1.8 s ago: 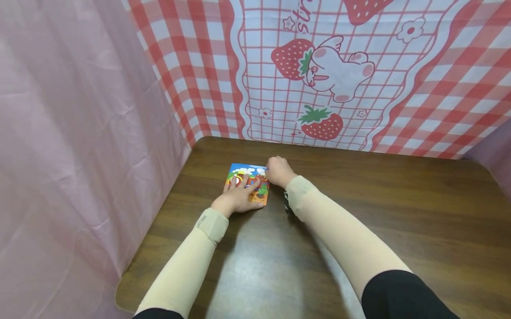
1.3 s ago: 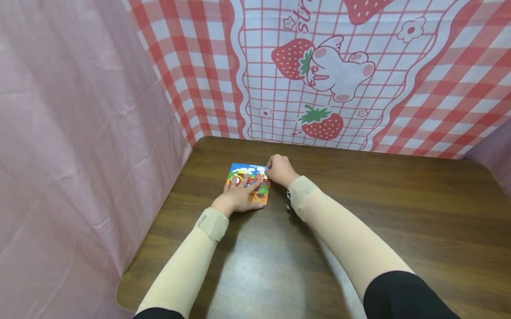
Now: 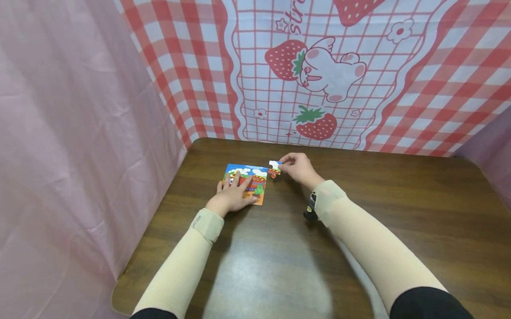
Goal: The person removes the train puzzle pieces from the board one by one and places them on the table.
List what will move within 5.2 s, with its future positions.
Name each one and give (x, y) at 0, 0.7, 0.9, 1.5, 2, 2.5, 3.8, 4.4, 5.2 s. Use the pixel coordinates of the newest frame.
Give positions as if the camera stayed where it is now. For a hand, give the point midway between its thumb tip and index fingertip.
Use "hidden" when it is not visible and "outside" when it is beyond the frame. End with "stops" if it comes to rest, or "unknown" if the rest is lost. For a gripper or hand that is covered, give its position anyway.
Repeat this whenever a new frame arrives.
puzzle piece with white cloud and red train wagon: (275, 168) (306, 174) (312, 176) (332, 182) stops
right hand: (284, 165) (314, 170) (321, 172) (340, 179) (337, 181) (336, 184) (275, 173) (259, 173) (258, 175)

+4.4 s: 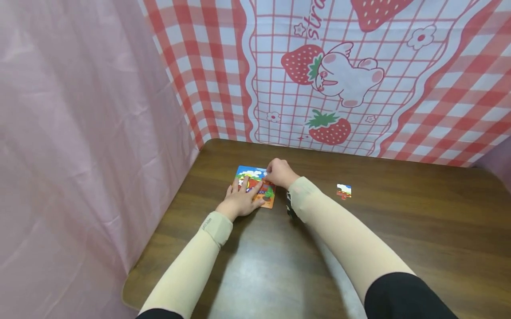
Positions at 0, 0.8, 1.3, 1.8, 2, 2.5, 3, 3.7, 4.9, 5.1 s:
puzzle piece with blue sky and green tabs: (258, 175) (258, 175) (258, 173) (258, 172) (260, 170) (276, 169) (285, 168) (302, 172) (321, 187) (320, 186)
right hand: (270, 176) (269, 178) (267, 174) (267, 172) (271, 171) (288, 172) (297, 171) (314, 172) (331, 185) (329, 185)

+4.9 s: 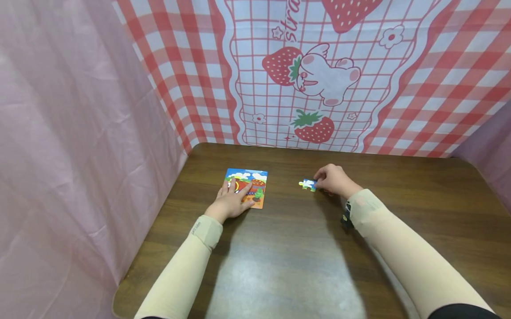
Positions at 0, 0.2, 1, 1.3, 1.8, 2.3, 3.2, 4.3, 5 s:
right hand: (318, 182) (316, 182) (312, 183) (307, 178) (278, 174) (251, 179) (242, 179) stops

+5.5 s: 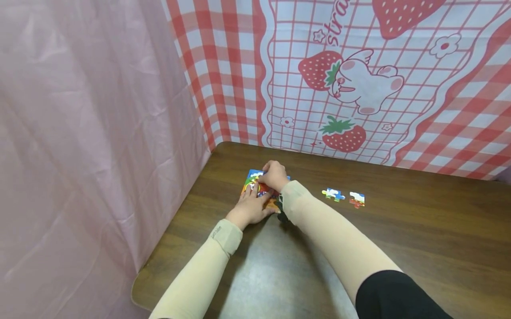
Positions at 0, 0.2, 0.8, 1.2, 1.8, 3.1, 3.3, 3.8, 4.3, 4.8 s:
corner puzzle piece with sky and green hill: (255, 177) (256, 176) (265, 172) (275, 169) (292, 174) (305, 187) stops
right hand: (265, 175) (264, 174) (272, 171) (282, 168) (298, 172) (311, 186) (310, 187) (311, 187) (306, 185) (287, 189)

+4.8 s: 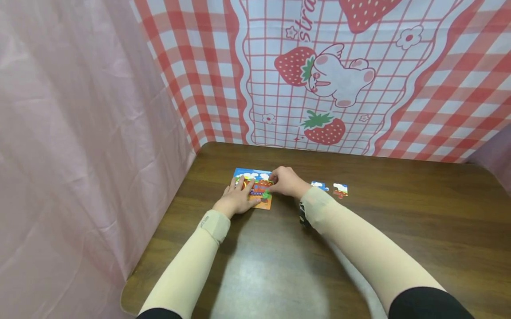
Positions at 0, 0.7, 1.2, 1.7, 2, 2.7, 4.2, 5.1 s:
puzzle piece with red wagon and green cactus: (263, 189) (263, 189) (263, 189) (261, 187) (262, 186) (265, 185) (305, 184) (336, 199)
right hand: (272, 185) (264, 190) (265, 187) (266, 185) (267, 185) (271, 186) (311, 181) (344, 197)

